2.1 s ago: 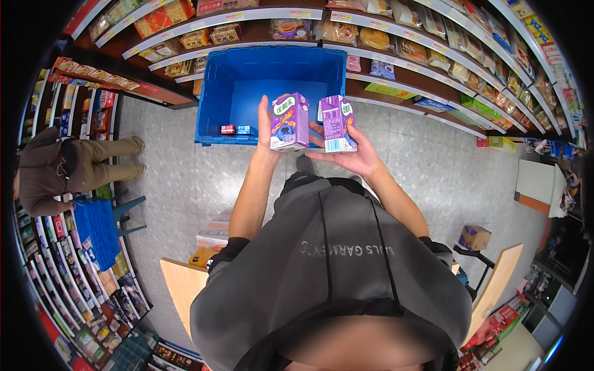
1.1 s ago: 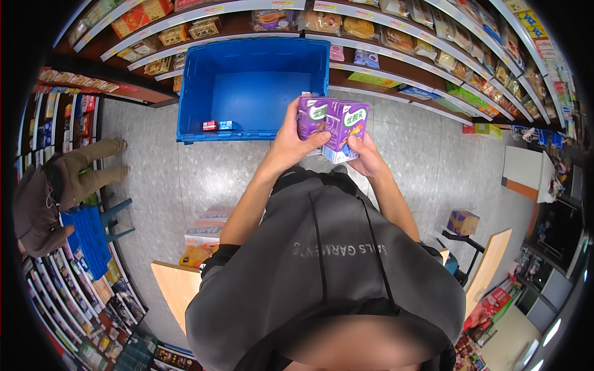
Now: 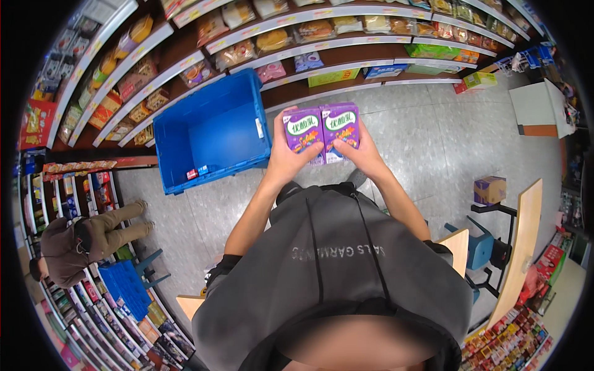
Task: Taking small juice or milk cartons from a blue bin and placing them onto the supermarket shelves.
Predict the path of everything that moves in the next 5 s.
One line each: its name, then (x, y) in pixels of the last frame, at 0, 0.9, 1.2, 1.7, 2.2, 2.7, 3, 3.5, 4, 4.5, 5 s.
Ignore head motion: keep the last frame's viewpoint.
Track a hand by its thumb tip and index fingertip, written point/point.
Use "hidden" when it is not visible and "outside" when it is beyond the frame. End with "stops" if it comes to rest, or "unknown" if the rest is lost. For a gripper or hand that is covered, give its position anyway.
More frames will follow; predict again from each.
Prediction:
purple yogurt drink carton: (303, 134) (466, 128) (493, 116) (520, 88) (541, 55) hidden hidden hidden hidden hidden hidden
purple yogurt drink carton: (341, 131) (490, 137) (508, 127) (525, 101) (547, 64) hidden hidden hidden hidden hidden hidden
left hand: (323, 144)/(296, 109) (463, 127)/(486, 115) (489, 116)/(507, 108) (515, 86)/(532, 86) (539, 54)/(550, 62) unknown
right hand: (334, 140)/(339, 113) (468, 130)/(483, 113) (493, 121)/(506, 109) (510, 97)/(519, 93) (537, 60)/(547, 64) unknown

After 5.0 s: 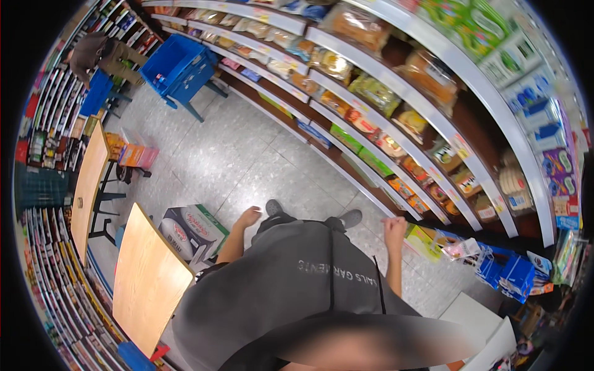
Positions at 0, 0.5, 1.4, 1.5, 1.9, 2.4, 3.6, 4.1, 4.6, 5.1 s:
red and white milk carton: hidden hidden hidden hidden (195, 79) (195, 79) (179, 71) (168, 82) (155, 99) (147, 105)
red and cream milk carton: (165, 72) (165, 72) (165, 72) (165, 72) (165, 72) (165, 72) (165, 72) (165, 72) (174, 85) (178, 83)
left hand: (260, 213)/(259, 208) (224, 223)/(226, 221) (176, 186)/(176, 185) (174, 174)/(176, 175) (169, 127)/(172, 126) (183, 84)/(186, 80) (174, 70)/(178, 62) (154, 73)/(158, 66) (175, 83)/(179, 81) (177, 81)/(182, 79)
right hand: (386, 220)/(384, 221) (288, 168)/(290, 172) (193, 121)/(197, 121) (191, 119)/(195, 119) (201, 109)/(204, 110) (169, 120)/(171, 126) (166, 84)/(180, 70) (161, 77)/(166, 77) (148, 88)/(155, 92) (141, 93)/(147, 98)

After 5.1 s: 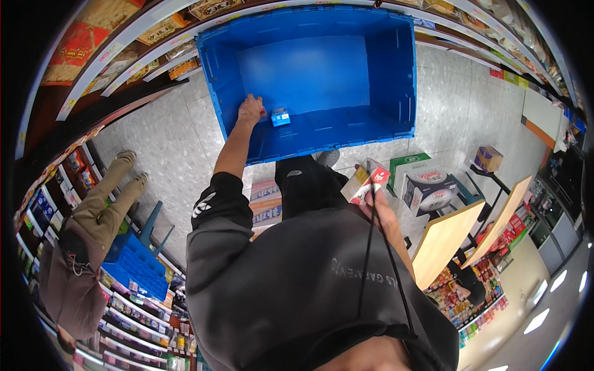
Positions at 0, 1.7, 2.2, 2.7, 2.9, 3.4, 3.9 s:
red and white milk carton: (366, 183) (475, 215) (484, 233) (506, 209) (518, 193) (531, 154) (538, 148)
red and cream milk carton: (262, 112) (470, 223) (485, 247) (511, 211) (524, 192) (535, 147) (543, 143)
left hand: (259, 112)/(258, 101) (460, 233)/(489, 212) (483, 238)/(492, 256) (506, 208)/(521, 215) (518, 191)/(534, 195) (541, 155)/(541, 130) (547, 145)/(550, 128)
right hand: (369, 191)/(360, 180) (469, 231)/(490, 212) (485, 231)/(502, 237) (503, 208)/(522, 209) (515, 192)/(534, 186) (540, 162)/(533, 148) (544, 153)/(538, 142)

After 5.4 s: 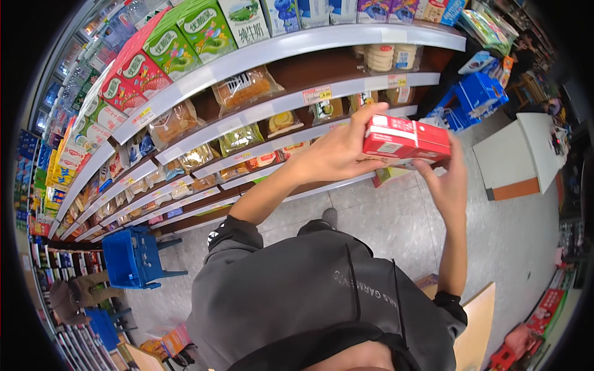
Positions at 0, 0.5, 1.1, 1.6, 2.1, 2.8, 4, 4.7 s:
red and white milk carton: (431, 145) (501, 67) (470, 14) (449, 13) (446, 13) (446, 13) (454, 23) (430, 12)
red and cream milk carton: (390, 139) (462, 55) (428, 8) (417, 8) (424, 8) (424, 8) (430, 11) (425, 18)
left hand: (381, 166)/(382, 105) (444, 52)/(460, 40) (426, 18)/outside (418, 13)/outside (419, 31)/(434, 24) (321, 266)/(318, 265) (427, 15)/outside (422, 30)/(442, 11)
right hand: (415, 159)/(437, 131) (487, 70)/(504, 56) (454, 14)/outside (437, 13)/(443, 8) (479, 15)/(475, 14) (407, 188)/(409, 194) (459, 33)/(461, 13) outside

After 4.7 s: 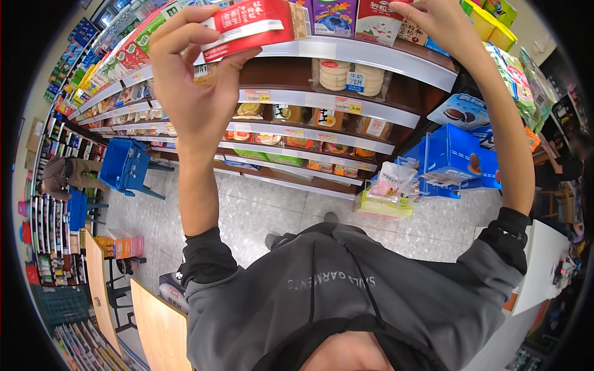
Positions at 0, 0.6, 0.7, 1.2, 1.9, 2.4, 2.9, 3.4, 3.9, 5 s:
red and cream milk carton: (251, 28) (413, 25) (427, 29) (420, 33) (419, 26) (419, 26) hidden hidden hidden hidden
left hand: (251, 44)/(205, 27) (389, 7)/outside (411, 8)/outside (418, 10)/outside (275, 180)/(277, 172) (216, 226)/(214, 218) (186, 236)/(182, 227) (177, 264)/(178, 264) (179, 278)/(183, 278) (141, 240)/(144, 238)
right hand: (399, 4)/outside (489, 38)/(496, 31) (491, 38)/(495, 29) (437, 65)/(442, 60) (470, 77)/(461, 63) (235, 224)/(239, 229) (192, 225)/(196, 231) (178, 203)/(179, 208) (146, 216)/(148, 216) (126, 201)/(127, 197)

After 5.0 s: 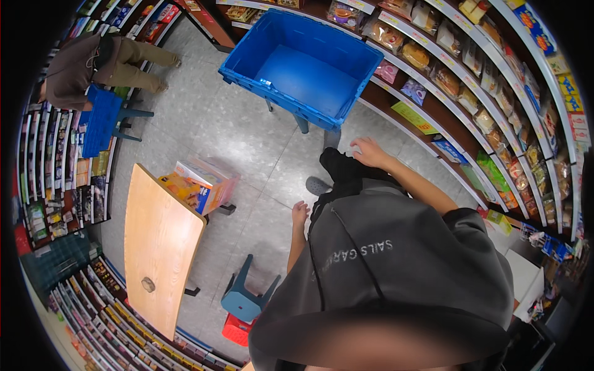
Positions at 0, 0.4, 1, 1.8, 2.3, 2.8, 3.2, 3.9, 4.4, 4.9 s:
blue Vitasoy carton: (265, 83) (265, 83) (265, 83) (296, 73) (333, 91) (408, 139) (463, 182) (500, 210) (505, 230) (520, 260)
left hand: (304, 203)/(303, 199) (272, 214)/(270, 214) (266, 79)/(262, 73) (298, 61)/(295, 68) (345, 69)/(319, 76) (422, 116)/(419, 112) (455, 191)/(471, 168) (501, 217)/(505, 204) (506, 239)/(509, 227) (518, 263)/(522, 255)
right hand: (354, 155)/(351, 147) (317, 127)/(317, 110) (320, 137)/(321, 123) (310, 94)/(329, 90) (348, 94)/(325, 91) (406, 149)/(394, 137) (446, 182)/(462, 168) (485, 211)/(496, 210) (495, 226)/(499, 228) (515, 266)/(523, 262)

